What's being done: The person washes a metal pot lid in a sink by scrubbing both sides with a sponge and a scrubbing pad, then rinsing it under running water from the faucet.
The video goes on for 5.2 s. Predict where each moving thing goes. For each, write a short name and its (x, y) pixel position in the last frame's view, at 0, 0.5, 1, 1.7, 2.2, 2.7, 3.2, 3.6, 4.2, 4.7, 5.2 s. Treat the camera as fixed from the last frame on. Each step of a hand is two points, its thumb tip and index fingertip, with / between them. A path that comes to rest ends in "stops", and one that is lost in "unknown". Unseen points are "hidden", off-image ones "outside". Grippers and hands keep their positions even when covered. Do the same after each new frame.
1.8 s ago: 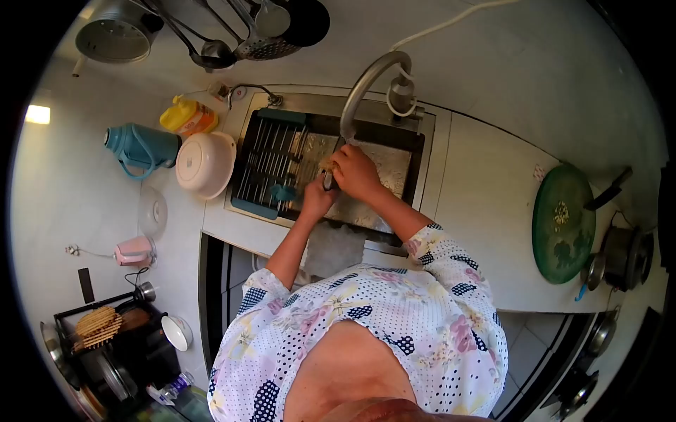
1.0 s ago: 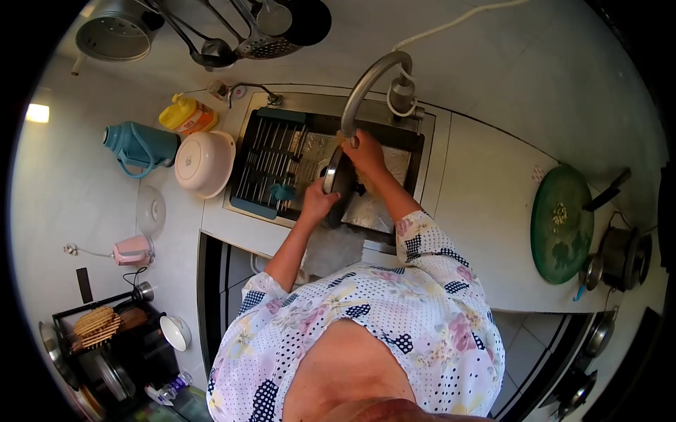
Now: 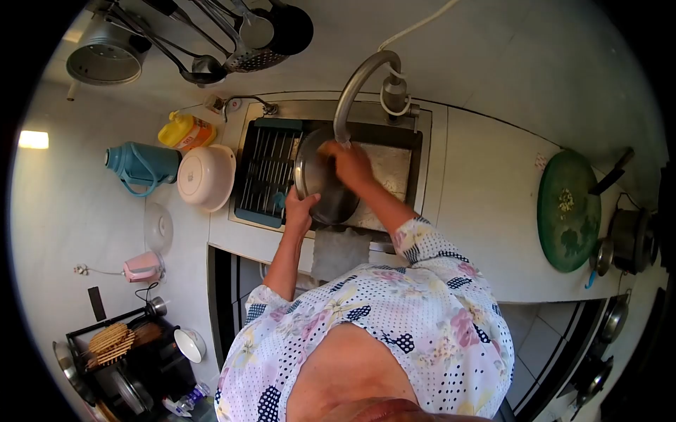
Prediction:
metal pot lid with black handle: (326, 176) (326, 183) (313, 159) (321, 161) (328, 165) (331, 180) (334, 186) (325, 181) (343, 183) (336, 185) (332, 182)
tan loofah sponge: (328, 153) (349, 165) (350, 173) (332, 201) (340, 201) (372, 158) (362, 157) (327, 171) (363, 143) (386, 176) (384, 158)
left hand: (318, 196)/(313, 180) (324, 194)/(317, 180) (309, 186)/(297, 170) (306, 178)/(301, 170) (317, 186)/(311, 176) (327, 201)/(320, 195) (331, 210)/(325, 198) (328, 190)/(323, 181) (334, 209)/(329, 197) (321, 213)/(317, 199) (313, 219)/(309, 206)
right hand: (339, 159)/(333, 146) (336, 169)/(333, 157) (355, 182)/(351, 170) (345, 207)/(331, 201) (347, 204)/(334, 199) (378, 137)/(387, 127) (363, 142)/(363, 135) (337, 177)/(329, 159) (372, 146)/(364, 141) (373, 151)/(368, 141) (366, 139)/(364, 128)

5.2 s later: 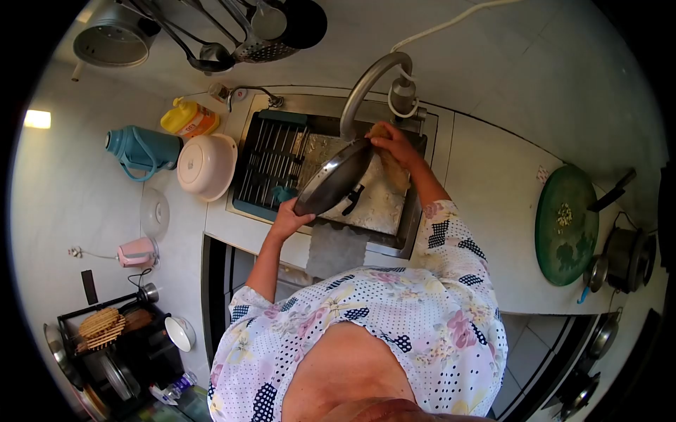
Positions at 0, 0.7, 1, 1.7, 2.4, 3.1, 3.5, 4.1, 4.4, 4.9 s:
metal pot lid with black handle: (335, 179) (345, 182) (345, 184) (340, 183) (336, 186) (337, 184) (341, 180) (342, 185) (345, 191) (343, 190)
tan loofah sponge: (389, 159) (385, 168) (381, 173) (338, 185) (378, 172) (386, 188) (388, 169) (341, 137) (354, 145) (344, 146)
left hand: (313, 215)/(310, 202) (327, 197)/(319, 189) (331, 200)/(322, 189) (330, 197)/(327, 190) (316, 196)/(305, 191) (303, 197)/(296, 188) (319, 214)/(314, 204) (331, 204)/(326, 188) (328, 208)/(324, 191) (328, 209)/(323, 190)
right hand: (373, 139)/(371, 127) (367, 152)/(371, 138) (365, 150)/(371, 140) (335, 192)/(336, 180) (372, 142)/(364, 145) (393, 157)/(381, 160) (389, 133)/(375, 133) (348, 149)/(347, 134) (360, 148)/(354, 138) (349, 152)/(340, 147)

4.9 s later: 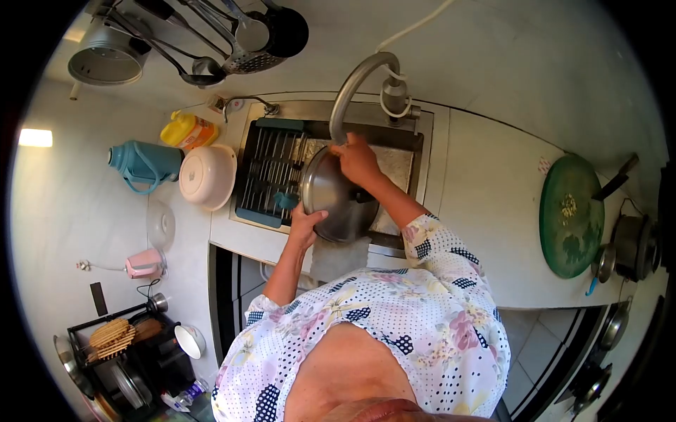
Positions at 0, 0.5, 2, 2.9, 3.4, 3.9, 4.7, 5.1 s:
metal pot lid with black handle: (339, 194) (333, 194) (341, 201) (348, 195) (344, 186) (330, 187) (334, 183) (330, 174)
tan loofah sponge: (337, 150) (333, 152) (376, 172) (389, 172) (382, 160) (352, 168) (346, 192) (367, 151)
left hand: (325, 213)/(319, 195) (324, 212)/(320, 196) (324, 219)/(322, 200) (329, 209)/(332, 193) (327, 202)/(329, 185) (322, 199)/(323, 183) (335, 190)/(333, 174) (323, 186)/(321, 173)
right hand: (343, 155)/(333, 151) (332, 162)/(327, 158) (344, 159)/(341, 150) (358, 154)/(358, 146) (356, 143)/(353, 134) (339, 144)/(333, 134) (335, 158)/(327, 140) (362, 123)/(371, 109)

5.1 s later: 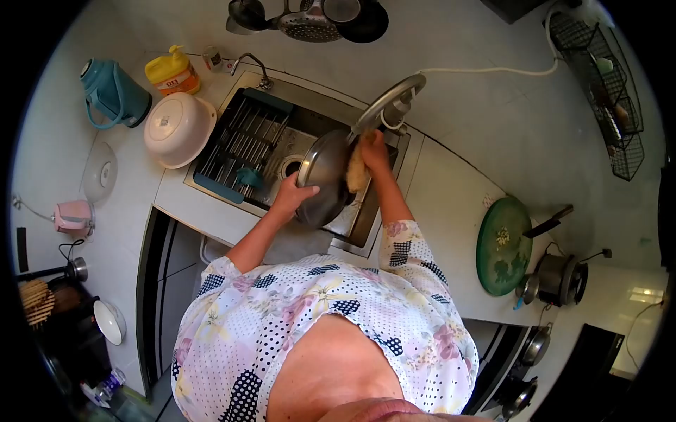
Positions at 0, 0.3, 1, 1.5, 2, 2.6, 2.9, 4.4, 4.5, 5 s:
metal pot lid with black handle: (326, 179) (309, 155) (316, 152) (316, 150) (318, 151) (317, 150) (317, 150) (326, 131) (327, 133) (327, 149)
tan loofah sponge: (357, 167) (313, 180) (335, 203) (333, 213) (335, 214) (335, 209) (336, 209) (329, 215) (333, 210) (317, 164)
left hand: (318, 189)/(316, 176) (292, 155)/(291, 149) (303, 162)/(300, 152) (302, 163)/(300, 153) (307, 165)/(306, 156) (306, 165)/(304, 155) (306, 165)/(303, 154) (311, 153)/(309, 143) (313, 149)/(311, 142) (305, 145)/(309, 141)
right hand: (362, 140)/(372, 130) (319, 183)/(317, 162) (327, 187)/(330, 159) (324, 197)/(323, 171) (324, 196)/(324, 167) (324, 193)/(324, 160) (326, 193)/(325, 161) (321, 198)/(322, 177) (329, 189)/(335, 169) (322, 165)/(320, 148)

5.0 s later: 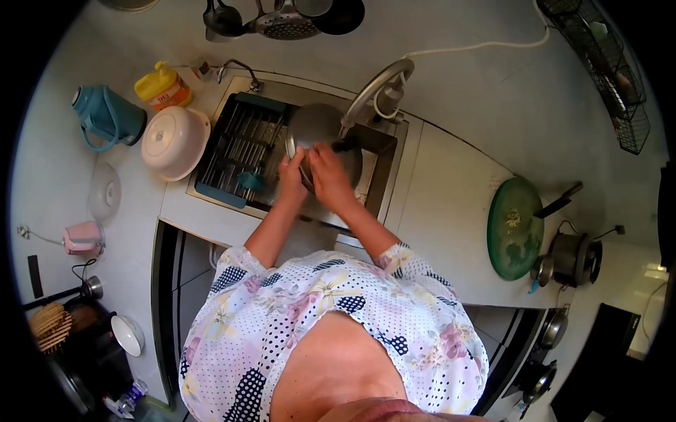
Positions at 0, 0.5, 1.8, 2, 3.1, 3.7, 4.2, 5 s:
metal pot lid with black handle: (323, 150) (316, 142) (329, 147) (332, 153) (318, 179) (321, 156) (322, 170) (320, 183)
tan loofah sponge: (314, 167) (338, 187) (366, 202) (372, 203) (376, 186) (324, 147) (325, 147) (385, 186)
left hand: (300, 149)/(304, 144) (301, 149)/(301, 142) (294, 161)/(296, 148) (303, 184)/(306, 165) (291, 200)/(291, 181) (318, 176)/(316, 171) (319, 186)/(317, 179) (298, 196)/(298, 184)
right hand: (319, 167)/(314, 150) (338, 171)/(344, 158) (372, 169)/(370, 166) (381, 168)/(369, 168) (368, 165)/(372, 149) (328, 162)/(324, 141) (334, 159)/(326, 142) (385, 168)/(380, 163)

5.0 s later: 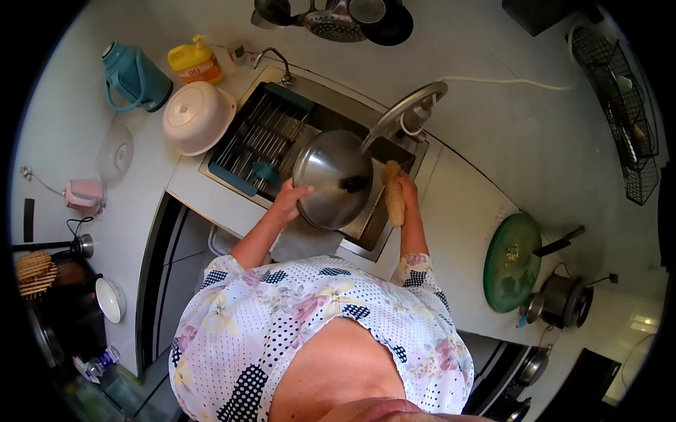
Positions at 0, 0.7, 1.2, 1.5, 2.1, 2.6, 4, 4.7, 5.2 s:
metal pot lid with black handle: (333, 179) (325, 180) (351, 185) (355, 189) (369, 173) (354, 168) (356, 180) (358, 188) (358, 189)
tan loofah sponge: (394, 194) (399, 200) (424, 236) stops
steel wool scrubbing pad: hidden hidden hidden hidden hidden (326, 138) (340, 119) (318, 143) (319, 148)
left hand: (309, 188)/(311, 177) (297, 186)/(300, 174) (311, 171)/(316, 168) (305, 164)/(306, 165) (246, 154)/(247, 149) (325, 143)/(322, 132) (340, 119)/(340, 112) (327, 144)/(323, 140) (326, 151)/(322, 145)
right hand: (397, 178)/(392, 171) (405, 175)/(403, 172) (398, 187)/(395, 182) (398, 198)/(393, 190) (407, 195)/(404, 186) (388, 192)/(390, 179) (381, 210)/(382, 194) (394, 213)/(392, 196) (393, 214)/(391, 198)

